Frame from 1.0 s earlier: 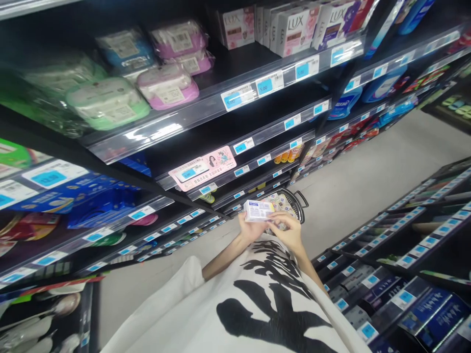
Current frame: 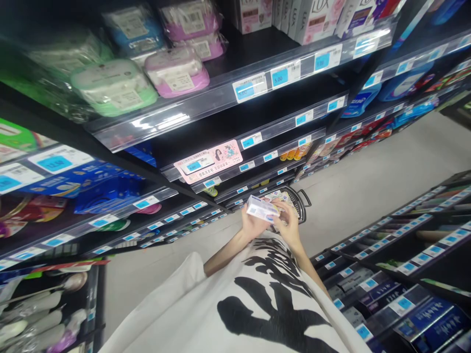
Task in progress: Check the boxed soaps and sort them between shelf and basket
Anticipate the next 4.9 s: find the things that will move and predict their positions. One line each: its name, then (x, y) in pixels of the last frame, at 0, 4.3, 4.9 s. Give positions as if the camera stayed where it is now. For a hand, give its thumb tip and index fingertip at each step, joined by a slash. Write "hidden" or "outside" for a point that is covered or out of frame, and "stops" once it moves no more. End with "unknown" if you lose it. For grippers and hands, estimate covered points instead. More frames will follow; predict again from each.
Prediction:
right hand: (272, 216)/(276, 204) (279, 240)/(277, 240) (267, 246)/(268, 246)

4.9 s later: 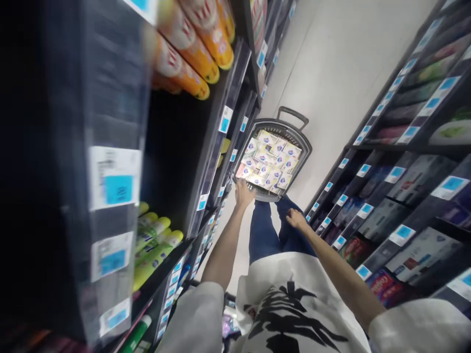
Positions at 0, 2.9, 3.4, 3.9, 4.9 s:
white and pink soap box: (241, 172) (246, 248) (226, 303) (244, 291) (276, 317)
left hand: (254, 190)/(245, 180) outside unknown

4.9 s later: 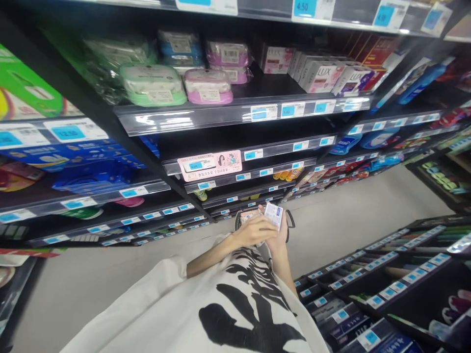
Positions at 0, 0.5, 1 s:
left hand: (272, 234)/(276, 234) (272, 239)/(280, 244) (272, 235)/(277, 235)

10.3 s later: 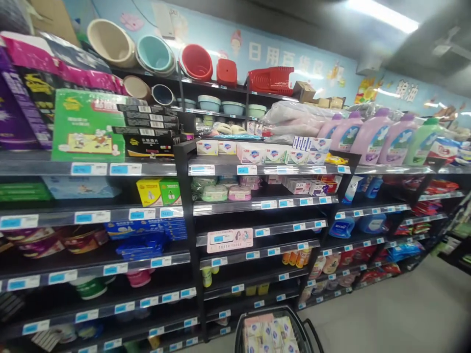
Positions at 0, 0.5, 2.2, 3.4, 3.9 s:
white and green soap box: hidden (236, 333) outside outside outside
right hand: (201, 335)/(207, 317) (246, 320)/(246, 314) outside outside outside

